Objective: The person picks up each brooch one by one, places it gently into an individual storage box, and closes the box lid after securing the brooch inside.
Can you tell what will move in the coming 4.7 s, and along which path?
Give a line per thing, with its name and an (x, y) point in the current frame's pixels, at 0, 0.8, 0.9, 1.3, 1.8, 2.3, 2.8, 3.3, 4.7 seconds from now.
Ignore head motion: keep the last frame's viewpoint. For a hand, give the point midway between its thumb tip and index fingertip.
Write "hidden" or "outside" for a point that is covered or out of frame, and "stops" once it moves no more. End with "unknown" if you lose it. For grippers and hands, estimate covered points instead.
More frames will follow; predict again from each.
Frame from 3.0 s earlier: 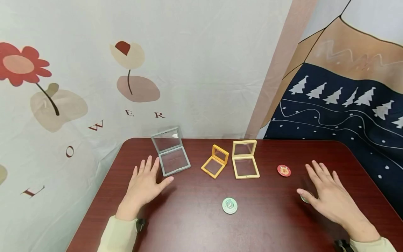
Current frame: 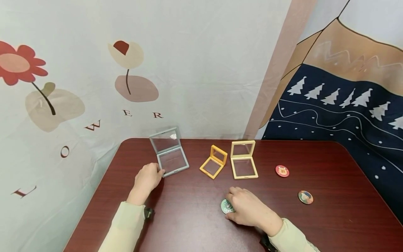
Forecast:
gray display box: (170, 153) (170, 155) (170, 156) (170, 161) (171, 167) (174, 172) (176, 176) stops
green and white round brooch: (228, 206) (226, 200) (225, 199) (220, 195) (213, 191) (208, 183) (198, 180) (187, 179) (177, 185)
left hand: (156, 174) (156, 178) (156, 179) (156, 183) (154, 189) (156, 194) (155, 198) stops
right hand: (221, 211) (220, 204) (218, 203) (214, 198) (205, 194) (200, 185) (191, 182) (180, 180) (170, 189)

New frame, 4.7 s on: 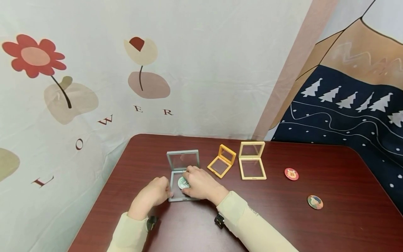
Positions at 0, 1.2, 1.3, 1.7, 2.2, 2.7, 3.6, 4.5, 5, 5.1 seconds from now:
gray display box: (184, 175) (184, 176) (184, 176) (184, 176) (184, 177) (184, 180) (184, 184) stops
right hand: (177, 186) (190, 158) (189, 156) (188, 154) (189, 156) (189, 161) (188, 181) (191, 198) stops

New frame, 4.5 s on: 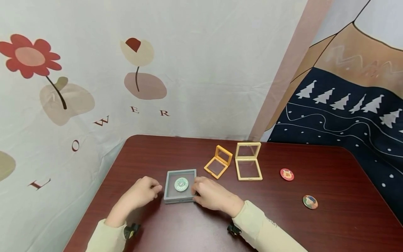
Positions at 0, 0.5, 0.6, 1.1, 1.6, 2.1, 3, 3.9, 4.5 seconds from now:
left hand: (154, 192) (157, 201) (157, 202) (158, 203) (158, 204) (158, 203) (157, 203) (175, 173) (196, 159)
right hand: (188, 199) (188, 201) (188, 201) (188, 202) (188, 199) (207, 188) (282, 187) (303, 196) (302, 202)

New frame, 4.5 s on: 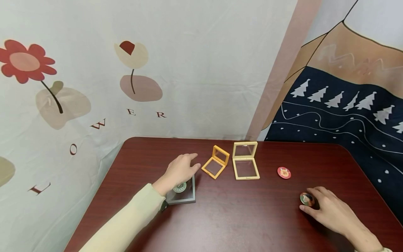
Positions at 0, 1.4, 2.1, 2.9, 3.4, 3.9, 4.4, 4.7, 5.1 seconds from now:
small orange display box: (216, 162) (217, 162) (217, 165) (217, 166) (217, 168) (216, 172) (216, 175) stops
multicolored round brooch: (307, 200) (306, 199) (309, 190) (303, 188) (298, 185) (284, 181) (264, 179) (254, 179) (245, 177)
left hand: (193, 160) (200, 168) (199, 171) (201, 172) (201, 174) (199, 180) (198, 184) (197, 186) (198, 188)
right hand: (299, 200) (301, 202) (303, 192) (297, 190) (292, 186) (278, 181) (257, 180) (248, 180) (238, 179)

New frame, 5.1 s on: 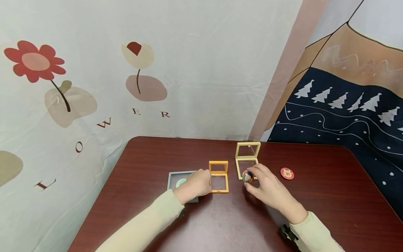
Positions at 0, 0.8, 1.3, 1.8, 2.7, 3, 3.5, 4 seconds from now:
multicolored round brooch: (248, 177) (225, 177) (220, 182) stops
right hand: (241, 179) (219, 180) (214, 183) (214, 189) (218, 178) (223, 167) (219, 166) (221, 172)

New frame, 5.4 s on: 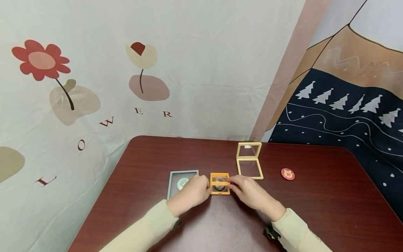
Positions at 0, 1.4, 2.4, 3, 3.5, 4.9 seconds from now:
left hand: (202, 193) (204, 195) (205, 195) (205, 195) (205, 194) (232, 163)
right hand: (222, 185) (222, 193) (226, 191) (254, 178) (271, 172) (278, 174)

